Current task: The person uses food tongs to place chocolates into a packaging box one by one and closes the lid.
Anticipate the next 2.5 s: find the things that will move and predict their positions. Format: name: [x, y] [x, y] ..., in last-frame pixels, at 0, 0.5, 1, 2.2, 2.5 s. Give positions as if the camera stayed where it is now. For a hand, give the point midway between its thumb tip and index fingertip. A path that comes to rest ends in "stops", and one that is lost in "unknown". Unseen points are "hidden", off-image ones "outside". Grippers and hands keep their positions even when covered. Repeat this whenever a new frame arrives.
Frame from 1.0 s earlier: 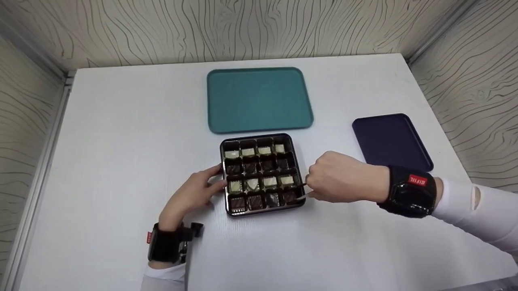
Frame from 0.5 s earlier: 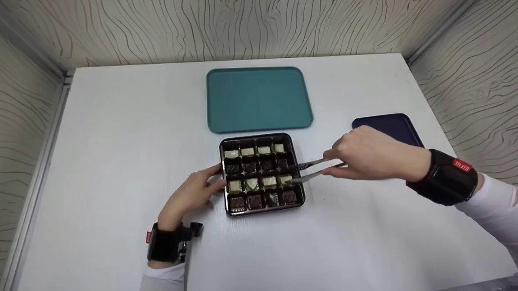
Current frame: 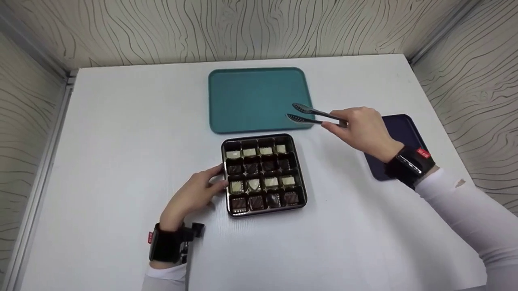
metal food tongs: [324, 119] [335, 103] [332, 107] [337, 111] [337, 111]
left hand: [233, 180] [233, 180] [233, 180] [230, 178] [221, 168]
right hand: [333, 131] [344, 115] [342, 125] [434, 150] [443, 150]

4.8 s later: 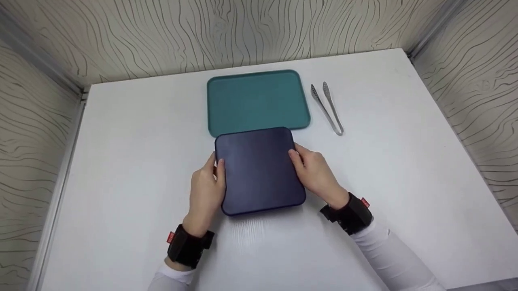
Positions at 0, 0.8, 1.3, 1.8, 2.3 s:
left hand: [228, 163] [228, 167] [227, 166] [237, 158] [233, 148]
right hand: [294, 157] [296, 157] [290, 157] [284, 153] [271, 144]

